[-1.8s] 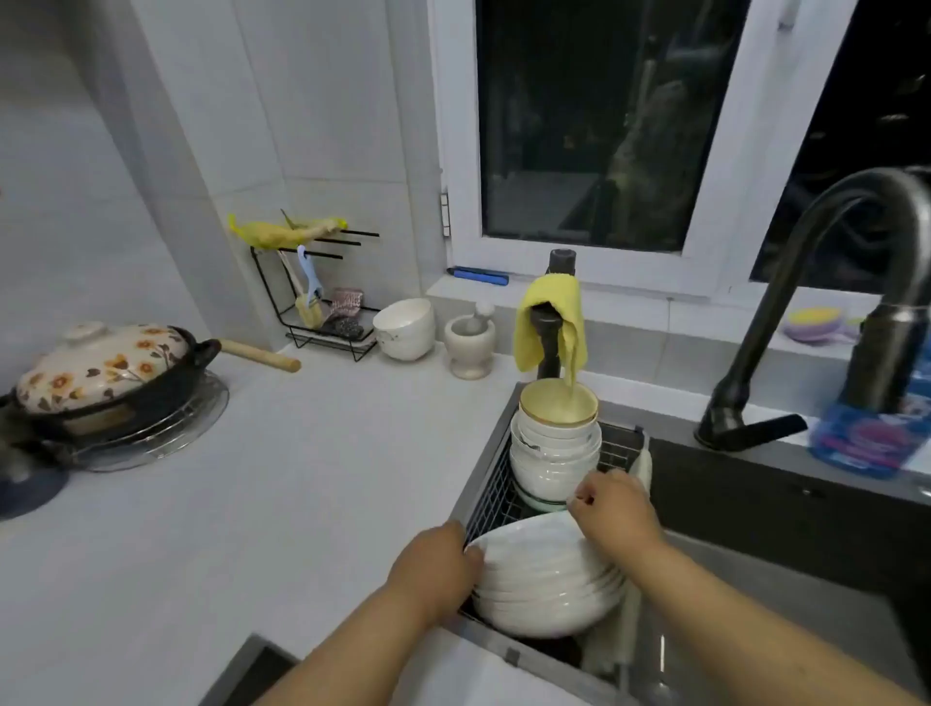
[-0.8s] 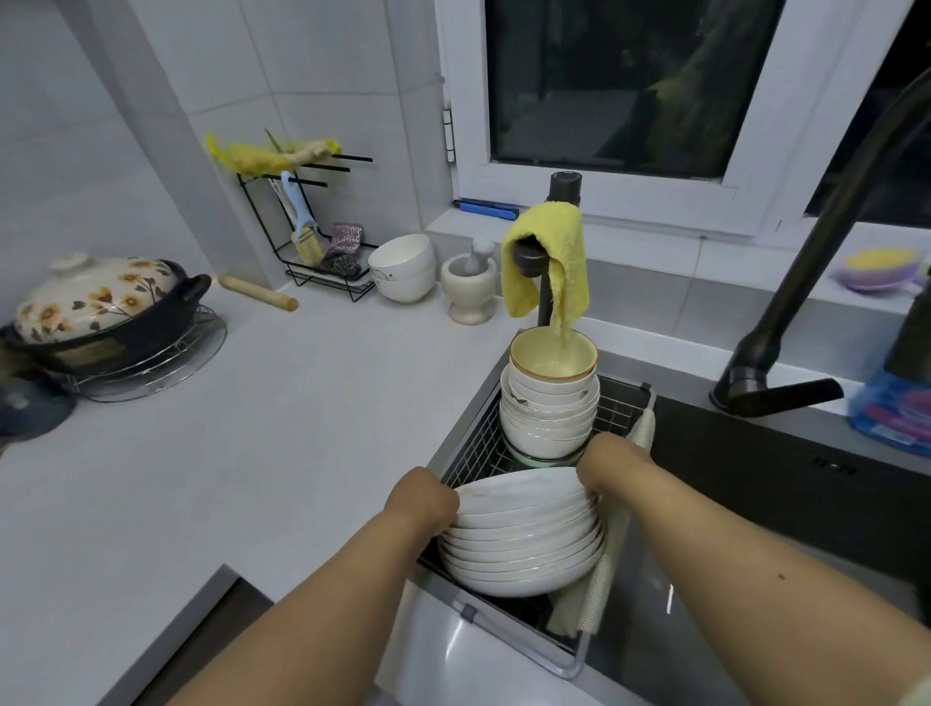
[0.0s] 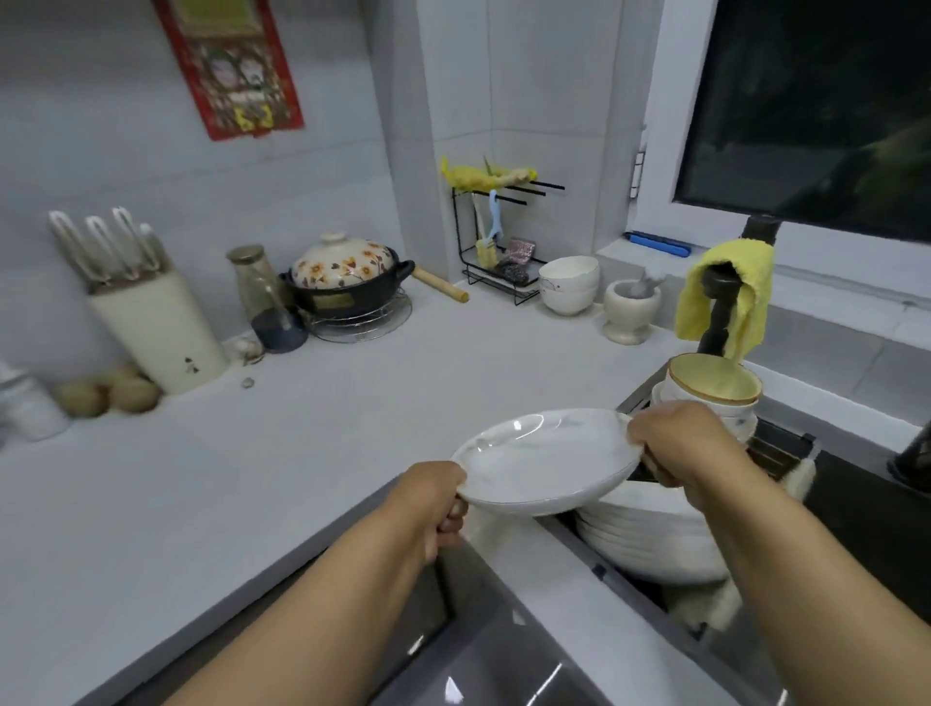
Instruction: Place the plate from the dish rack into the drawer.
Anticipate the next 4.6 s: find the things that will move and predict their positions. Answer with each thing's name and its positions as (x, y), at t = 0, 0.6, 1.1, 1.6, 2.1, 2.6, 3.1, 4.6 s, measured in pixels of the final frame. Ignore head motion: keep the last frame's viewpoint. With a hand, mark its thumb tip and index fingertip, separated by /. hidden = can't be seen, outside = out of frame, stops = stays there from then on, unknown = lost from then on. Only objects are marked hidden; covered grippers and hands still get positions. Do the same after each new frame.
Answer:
white ceramic plate: (547, 460) outside outside hidden outside outside outside hidden
left hand: (454, 491)/(455, 488) outside unknown
right hand: (642, 440)/(634, 434) outside outside outside outside outside outside outside

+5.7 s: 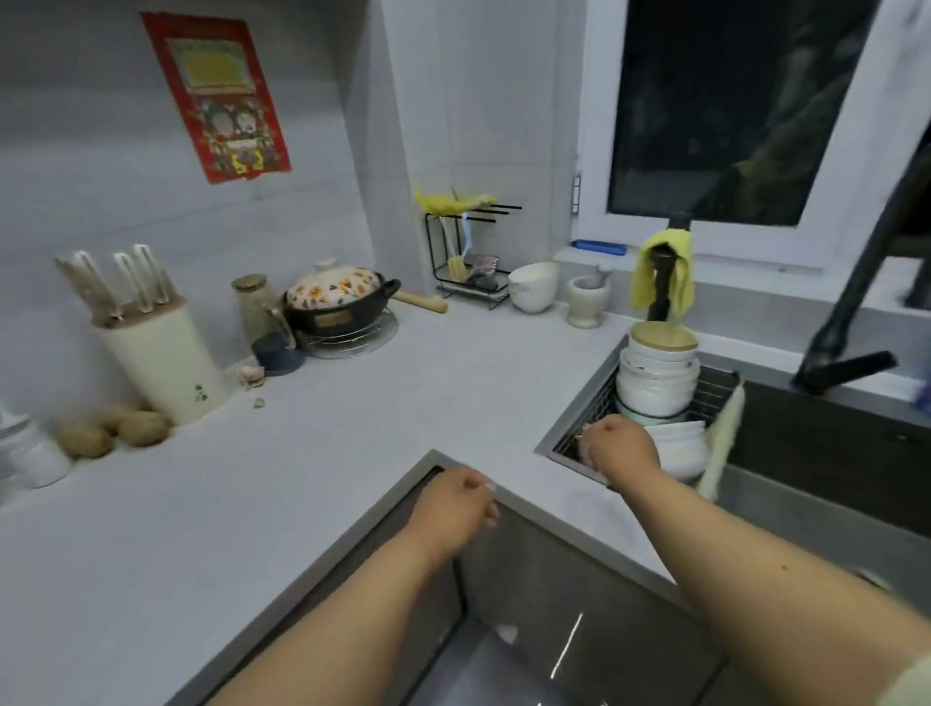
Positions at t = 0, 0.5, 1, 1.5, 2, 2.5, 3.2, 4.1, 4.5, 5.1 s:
white ceramic plate: (672, 434) (634, 431) (635, 428) (646, 400) (561, 406) (400, 453) outside hidden hidden hidden
left hand: (488, 487)/(492, 495) (583, 455)/(593, 459) (594, 445)/(609, 458) (565, 403)/(578, 430) (503, 434)/(513, 429) (333, 491)/(354, 492) unknown
right hand: (588, 428)/(585, 440) (683, 419)/(704, 431) (689, 414)/(690, 419) (724, 411)/(720, 404) (627, 402)/(627, 401) (459, 428)/(444, 415) outside outside outside unknown

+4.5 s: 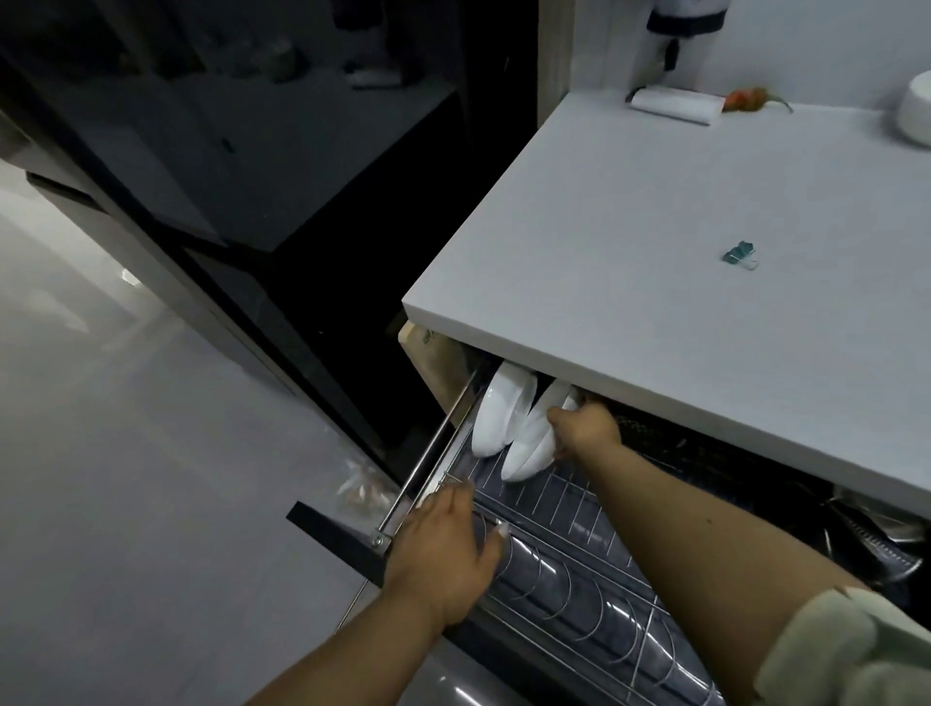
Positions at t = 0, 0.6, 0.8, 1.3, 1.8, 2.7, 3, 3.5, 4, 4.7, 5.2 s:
white ceramic plate: (538, 434) (510, 436) (508, 431) (509, 419) (519, 419) stops
left hand: (503, 516)/(476, 468) (502, 519)/(473, 469) (501, 519)/(473, 469) (499, 518)/(474, 473) (501, 517)/(483, 502) outside unknown
right hand: (548, 411)/(557, 416) (511, 398)/(534, 397) (511, 395)/(529, 396) (509, 401)/(533, 395) (564, 449)/(568, 458) unknown

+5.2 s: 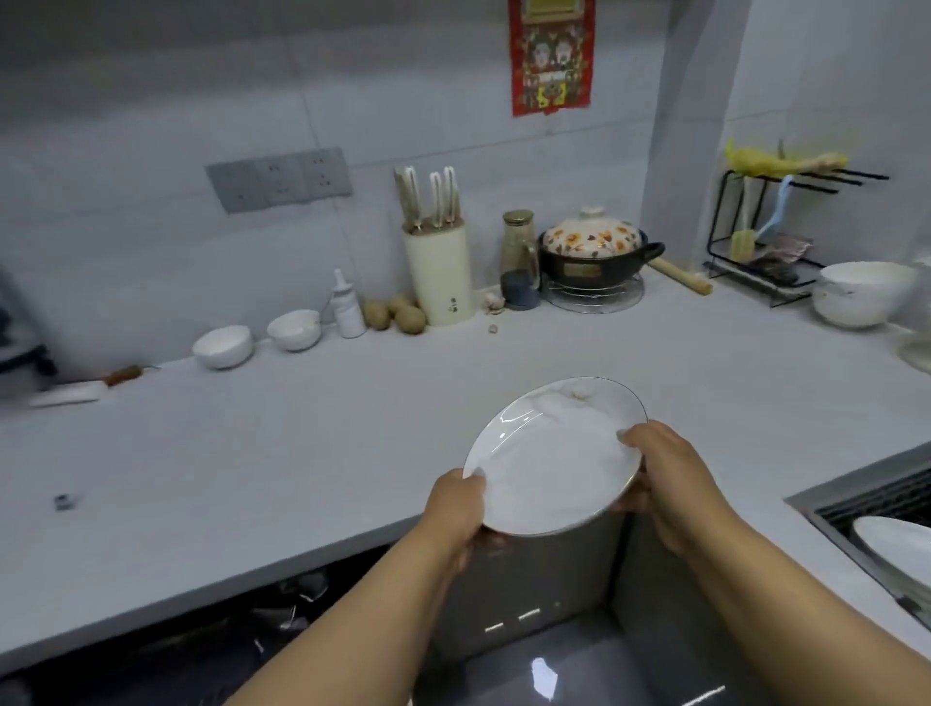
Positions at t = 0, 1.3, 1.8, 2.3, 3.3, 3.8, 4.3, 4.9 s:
white ceramic plate: (554, 456) outside outside outside outside outside stops
left hand: (483, 477)/(499, 489) outside outside outside outside outside (152, 524)/(165, 529) (560, 462)/(567, 471)
right hand: (619, 436)/(615, 443) outside outside outside outside outside (186, 514)/(194, 525) (601, 455)/(597, 471)

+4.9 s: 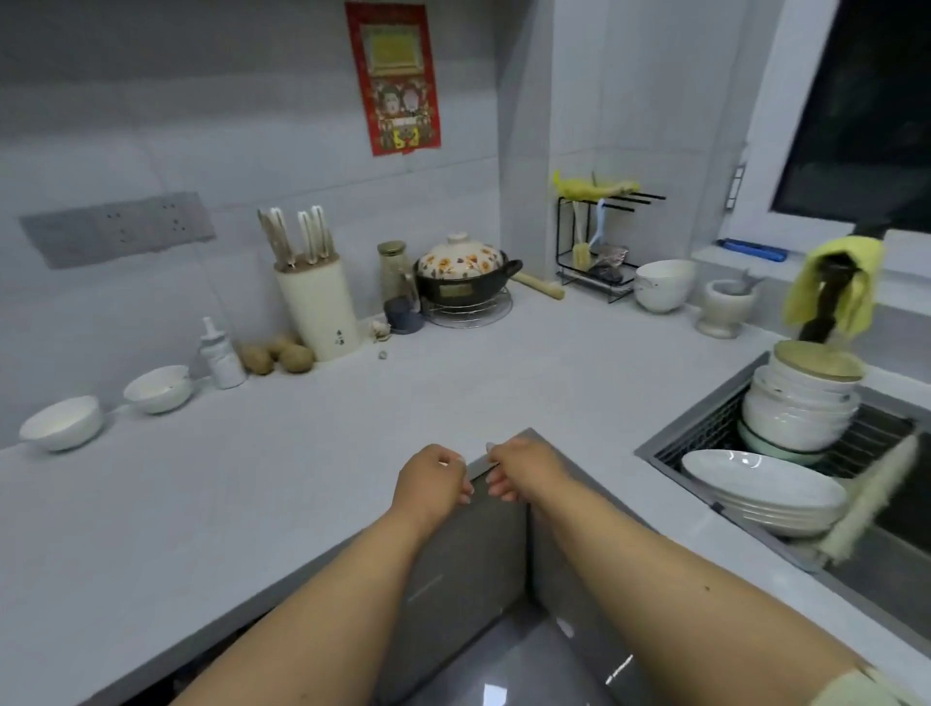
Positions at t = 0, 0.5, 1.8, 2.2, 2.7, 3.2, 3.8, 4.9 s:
white ceramic plate: (762, 480) (763, 460) (767, 417) (609, 403) (268, 568) outside outside outside
left hand: (454, 461)/(462, 466) (664, 456)/(677, 465) (684, 467)/(691, 462) (534, 437)/(554, 458) (203, 617)/(248, 631) outside outside outside
right hand: (488, 446)/(487, 461) (792, 467)/(812, 469) (819, 440)/(830, 440) (661, 404)/(653, 388) (358, 506)/(358, 498) outside outside outside

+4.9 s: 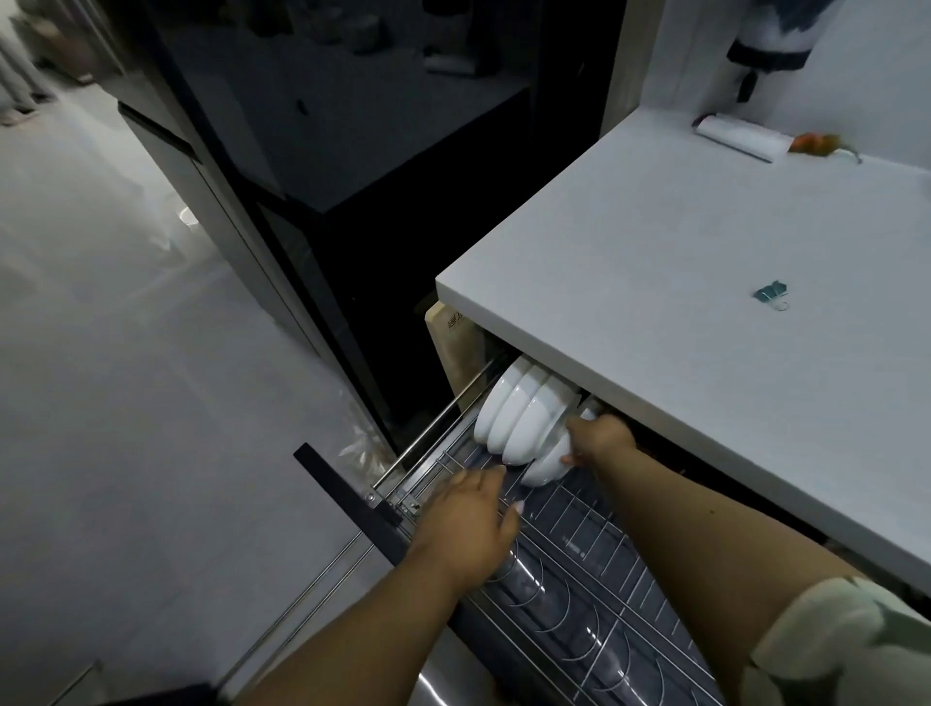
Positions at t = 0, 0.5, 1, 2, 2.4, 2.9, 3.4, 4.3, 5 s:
white ceramic plate: (559, 450) (545, 441) (550, 435) (599, 493) (599, 493) hidden hidden hidden hidden
left hand: (517, 494)/(502, 455) (513, 495)/(500, 459) (510, 493)/(497, 470) outside outside unknown
right hand: (564, 416)/(571, 431) (549, 407)/(560, 427) (550, 417)/(581, 423) outside unknown

